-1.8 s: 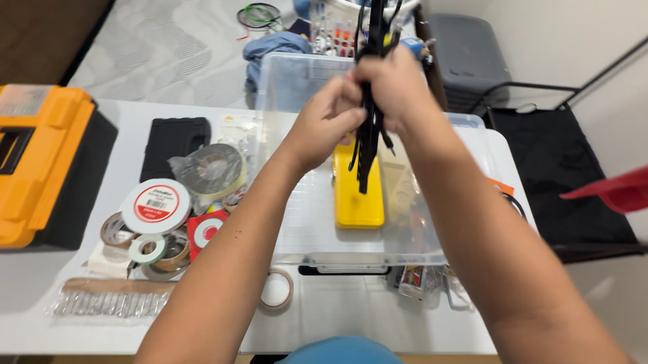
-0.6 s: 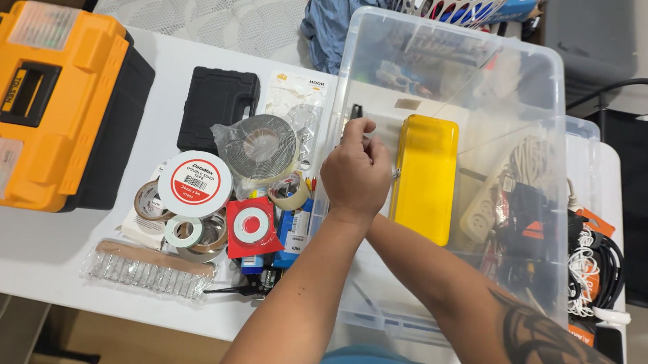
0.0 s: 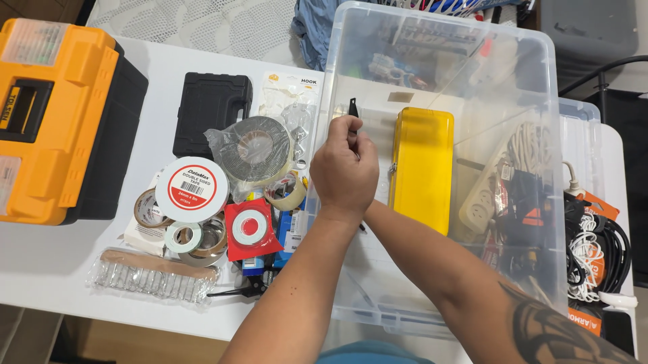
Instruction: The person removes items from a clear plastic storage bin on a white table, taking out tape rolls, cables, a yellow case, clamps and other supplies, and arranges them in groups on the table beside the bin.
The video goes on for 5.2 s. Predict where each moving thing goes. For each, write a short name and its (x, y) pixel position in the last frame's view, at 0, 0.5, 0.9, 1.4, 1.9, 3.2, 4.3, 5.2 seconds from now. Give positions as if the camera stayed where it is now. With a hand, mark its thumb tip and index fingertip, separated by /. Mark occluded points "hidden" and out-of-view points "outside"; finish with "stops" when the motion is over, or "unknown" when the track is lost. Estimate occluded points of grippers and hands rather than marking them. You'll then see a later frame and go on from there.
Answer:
long black antenna bar with cable: (355, 172) (360, 187) (348, 189) (352, 200) stops
black and orange glue gun: (526, 202) (526, 202) (526, 202) (526, 202) (516, 210) (596, 108) (520, 92) (365, 135)
left hand: (363, 136)/(358, 126) (366, 139)/(361, 130) (366, 141)/(361, 133) (387, 173)/(381, 160) (608, 249)/(610, 238) outside (521, 200)/(534, 133) (381, 193)/(378, 196)
right hand: (347, 162)/(337, 159) (329, 177)/(337, 165) (314, 174)/(311, 161) (580, 136)/(581, 123) (535, 233)/(558, 247) outside (567, 148)/(548, 131) (370, 139)/(364, 141)

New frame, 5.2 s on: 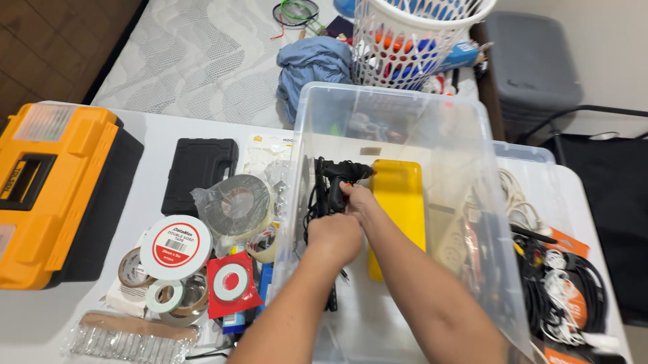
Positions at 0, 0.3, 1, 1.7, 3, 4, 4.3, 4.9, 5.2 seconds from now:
black angled plastic stand: (509, 239) (509, 239) (509, 239) (488, 234) (354, 159) (340, 195) (317, 199) stops
small bundled black cable: hidden hidden hidden hidden hidden hidden hidden (496, 269) (533, 266)
left hand: (347, 234)/(347, 237) (349, 239)/(349, 245) (346, 240)/(337, 232) (399, 245)/(394, 229) (317, 180)/(313, 168) (333, 178)/(327, 168) (353, 198)/(346, 185) (570, 280)/(575, 267) (558, 293)/(565, 281)
right hand: (343, 182)/(338, 184) (339, 179)/(338, 182) (339, 189)/(341, 192) (493, 266)/(508, 266) (361, 201)/(380, 197) (313, 228)/(318, 221) (445, 170)/(438, 170) (485, 284)/(491, 279) (515, 276)/(534, 271)

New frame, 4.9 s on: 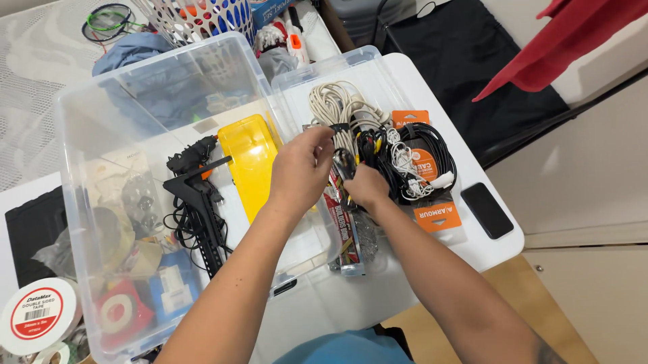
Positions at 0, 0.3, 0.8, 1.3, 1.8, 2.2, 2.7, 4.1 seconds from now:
small bundled black cable: (347, 167) (369, 149) (360, 150) (337, 124) (218, 187) (219, 184) (219, 199) hidden
thick bundled black power cord: (386, 172) (386, 172) (386, 172) (386, 172) (386, 172) (386, 172) (367, 166) (191, 145)
left hand: (330, 146)/(331, 133) (336, 161)/(337, 148) (340, 170)/(343, 163) (341, 145)/(333, 131) (218, 186)/(206, 172) (237, 189)/(236, 185) (234, 168)/(225, 148) (192, 141)/(179, 130)
right hand: (347, 183)/(356, 177) (366, 166)/(380, 153) (368, 163)/(373, 156) (350, 113)/(340, 128) (239, 160)/(247, 153) (231, 165)/(239, 158) (342, 127)/(351, 127) (187, 162)/(191, 135)

